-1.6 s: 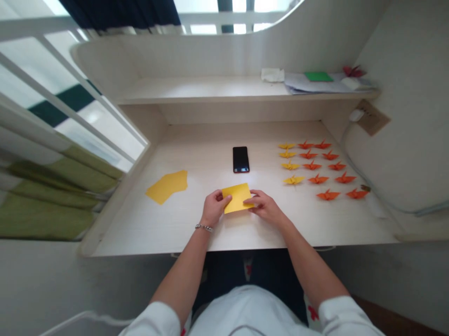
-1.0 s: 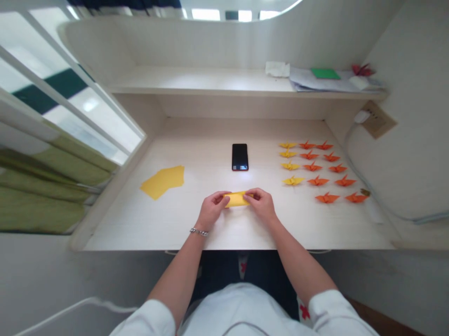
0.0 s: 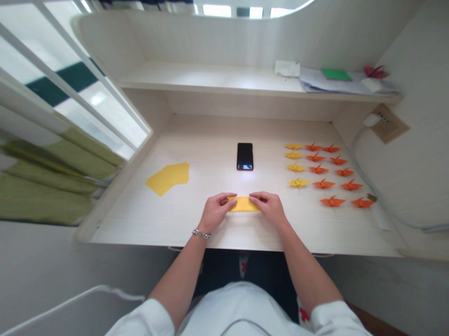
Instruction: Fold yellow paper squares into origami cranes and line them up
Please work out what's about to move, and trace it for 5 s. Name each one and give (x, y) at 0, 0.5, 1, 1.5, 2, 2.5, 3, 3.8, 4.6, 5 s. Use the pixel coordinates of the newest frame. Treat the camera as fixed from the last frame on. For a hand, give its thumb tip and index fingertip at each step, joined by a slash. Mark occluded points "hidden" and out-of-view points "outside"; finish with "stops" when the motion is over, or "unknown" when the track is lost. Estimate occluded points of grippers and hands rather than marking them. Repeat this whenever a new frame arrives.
left hand: (237, 203)/(238, 196) (237, 201)/(238, 196) (236, 201)/(238, 197) (240, 204)/(241, 202) (240, 203)/(241, 199) (239, 201)/(240, 196) (241, 202)/(241, 203) (243, 199)/(244, 199) (241, 195)/(240, 195) (240, 193)/(239, 193)
right hand: (251, 199)/(249, 197) (252, 198)/(249, 196) (252, 199)/(249, 197) (249, 202)/(246, 201) (251, 200)/(248, 197) (252, 197)/(252, 188) (249, 199)/(251, 191) (248, 198)/(252, 191) (250, 191)/(250, 194) (244, 199)/(245, 202)

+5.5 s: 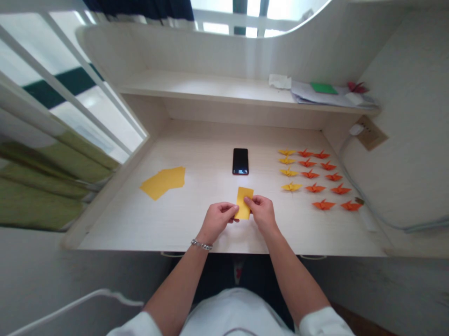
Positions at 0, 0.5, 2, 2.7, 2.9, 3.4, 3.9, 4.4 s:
yellow origami paper sheet: (243, 203) (242, 201) (230, 212) (237, 216) (238, 219) (225, 205) (238, 220) (244, 220)
left hand: (239, 207)/(240, 209) (238, 207)/(238, 208) (238, 204)/(233, 198) (228, 197)/(228, 196) (238, 207)/(237, 207) (221, 195)/(221, 195) (237, 212)/(237, 213) (234, 213)/(236, 211)
right hand: (245, 198)/(244, 202) (242, 203)/(241, 207) (237, 215)/(238, 220) (241, 211)/(242, 214) (241, 211)/(240, 213) (252, 213)/(252, 215) (243, 211)/(242, 213) (250, 207)/(250, 210)

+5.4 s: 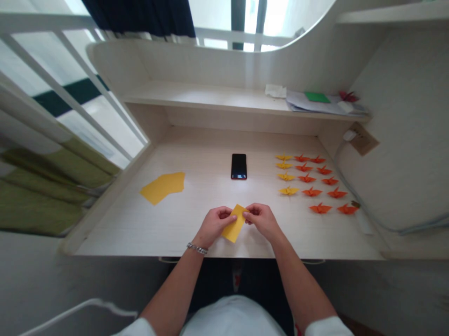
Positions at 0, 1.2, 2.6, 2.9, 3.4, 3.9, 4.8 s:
yellow origami paper sheet: (234, 223) (228, 228) (228, 230) (228, 230) (229, 226) (231, 227) (232, 232)
left hand: (238, 216)/(238, 215) (232, 218)/(234, 215) (232, 221)/(236, 220) (231, 223)/(233, 223) (233, 216)/(232, 212) (237, 215)/(238, 214) (239, 219)/(239, 221)
right hand: (243, 214)/(244, 213) (242, 220)/(239, 213) (237, 220)/(235, 218) (237, 222)/(235, 219) (238, 217)/(238, 211) (238, 212)/(239, 211) (239, 214)/(242, 215)

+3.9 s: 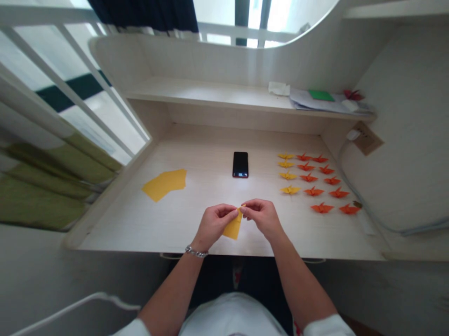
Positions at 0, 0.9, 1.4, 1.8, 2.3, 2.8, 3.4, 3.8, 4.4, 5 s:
yellow origami paper sheet: (234, 225) (234, 229) (234, 229) (234, 230) (234, 230) (233, 230) (235, 229) (238, 223) (236, 216) (235, 226)
left hand: (239, 213)/(241, 212) (241, 217)/(241, 219) (241, 217)/(241, 219) (242, 217)/(240, 219) (242, 218)/(240, 220) (243, 217)/(239, 221) (240, 215)/(241, 218) (238, 214)/(235, 220) (231, 209)/(231, 207) (237, 216)/(238, 221)
right hand: (240, 210)/(241, 209) (242, 212)/(244, 213) (240, 209)/(243, 213) (239, 209)/(241, 213) (239, 211)/(242, 212) (242, 205)/(240, 209) (239, 210)/(241, 214) (244, 205)/(243, 209) (246, 199)/(245, 204) (242, 220)/(238, 223)

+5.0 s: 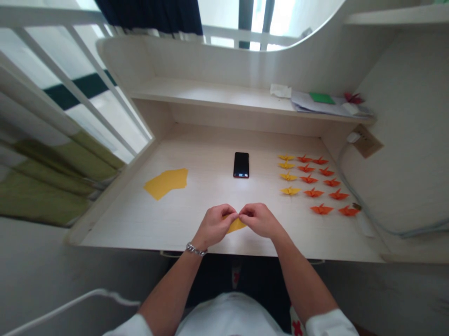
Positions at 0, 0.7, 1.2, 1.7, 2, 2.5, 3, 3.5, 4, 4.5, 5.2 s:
yellow origami paper sheet: (236, 224) (233, 222) (239, 219) (233, 219) (230, 220) (231, 210) (235, 213) (239, 220) (236, 222) (235, 227) (234, 226)
left hand: (238, 214)/(238, 219) (235, 215)/(235, 217) (227, 211)/(229, 209) (236, 212)/(235, 213) (234, 213)/(234, 215) (239, 214)/(232, 201) (238, 220)/(237, 211) (235, 215)/(236, 215) (233, 218)/(235, 214) (234, 218)/(237, 216) (235, 216)/(232, 211)
right hand: (242, 218)/(238, 221) (243, 216)/(242, 220) (256, 211)/(256, 214) (256, 209)/(253, 212) (257, 218)/(254, 222) (244, 211)/(244, 216) (242, 209)/(242, 212) (250, 202)/(243, 208) (242, 216)/(239, 212) (240, 215)/(237, 214) (237, 218)/(234, 217)

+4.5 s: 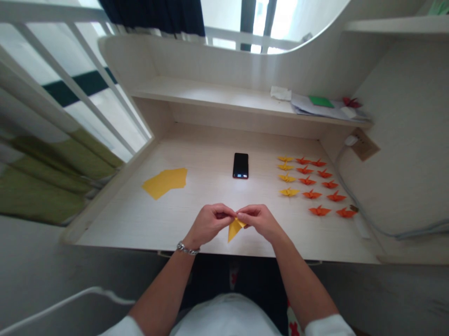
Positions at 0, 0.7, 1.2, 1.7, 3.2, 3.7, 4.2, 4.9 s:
right hand: (241, 216)/(237, 214) (237, 219)/(234, 217) (237, 222)/(234, 219) (237, 221)/(234, 219) (240, 214)/(241, 206) (242, 212)/(242, 208) (242, 213)/(242, 218) (241, 213)/(242, 219)

